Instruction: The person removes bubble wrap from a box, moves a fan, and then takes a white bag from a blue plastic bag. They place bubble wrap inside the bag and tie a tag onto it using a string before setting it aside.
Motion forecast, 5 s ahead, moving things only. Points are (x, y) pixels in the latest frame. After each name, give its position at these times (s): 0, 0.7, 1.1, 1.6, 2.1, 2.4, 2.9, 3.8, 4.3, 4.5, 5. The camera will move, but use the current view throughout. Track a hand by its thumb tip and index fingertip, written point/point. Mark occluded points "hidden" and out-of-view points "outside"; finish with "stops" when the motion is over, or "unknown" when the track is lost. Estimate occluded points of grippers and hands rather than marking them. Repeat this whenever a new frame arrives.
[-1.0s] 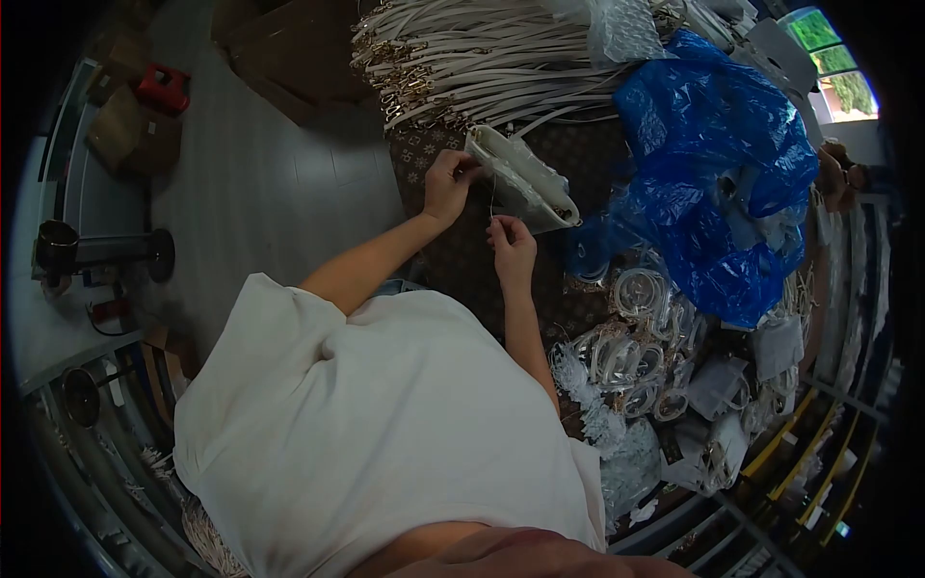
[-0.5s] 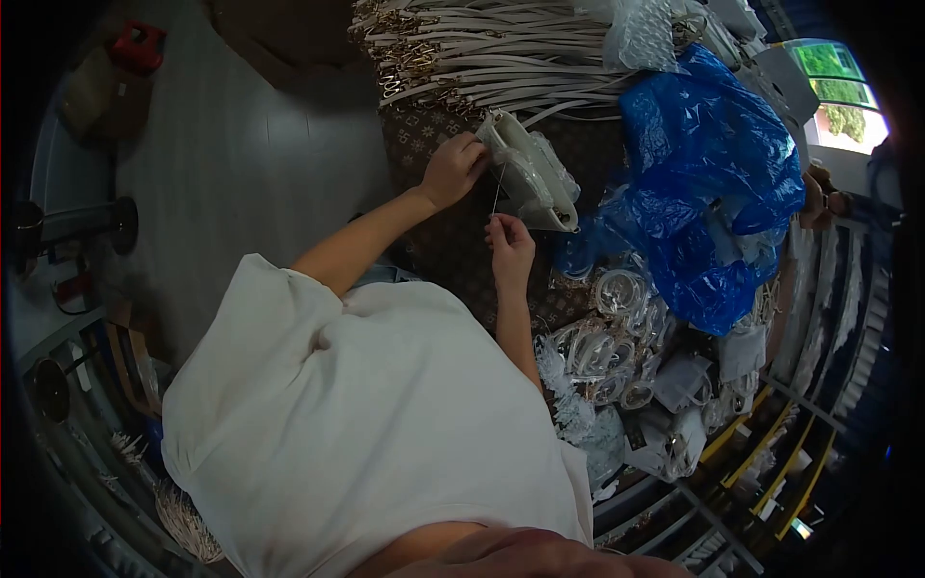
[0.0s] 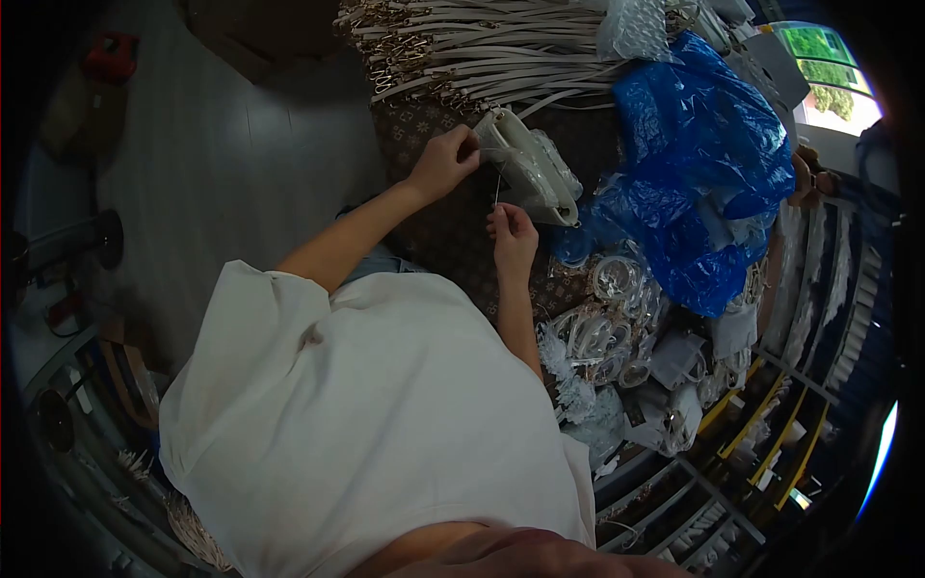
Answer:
small white handbag: (529, 168) (521, 174) (521, 174) (521, 174) (521, 174) (521, 174) (521, 174) (521, 174) (521, 176) (511, 168) (535, 426)
thin tag string: (497, 188) (482, 176) (477, 183) (474, 181) (475, 175) (476, 174) (474, 174) (476, 176) hidden hidden hidden
left hand: (478, 156)/(473, 146) (474, 178)/(473, 178) (466, 184)/(463, 187) (467, 182)/(465, 186) (467, 177)/(463, 183) (465, 176)/(463, 182) (466, 173)/(463, 182) (462, 183)/(464, 190) (461, 179)/(461, 181) (425, 176)/(426, 174) (436, 164)/(434, 161)
right hand: (498, 207)/(494, 206) (492, 206)/(488, 197) (472, 200)/(470, 198) (464, 196)/(463, 199) (464, 189)/(464, 193) (463, 189)/(464, 192) (463, 189)/(463, 192) (469, 191)/(466, 194) (534, 222)/(550, 209) (533, 207)/(541, 202) (520, 445)/(524, 452)

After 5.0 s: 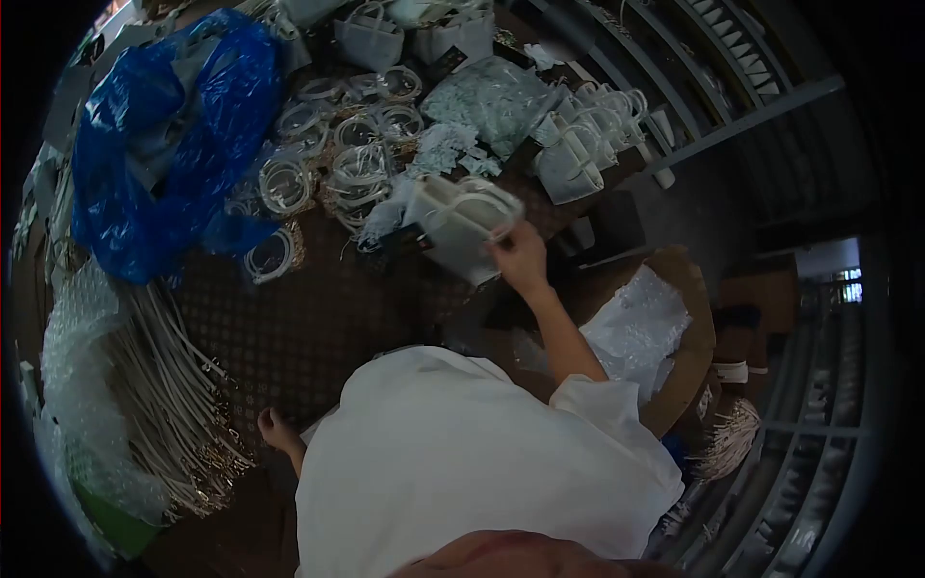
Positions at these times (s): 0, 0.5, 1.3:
small white handbag: (462, 225) (545, 180) (540, 188)
right hand: (484, 247)/(493, 238) (550, 190)/(578, 178) (432, 175)/(450, 160)

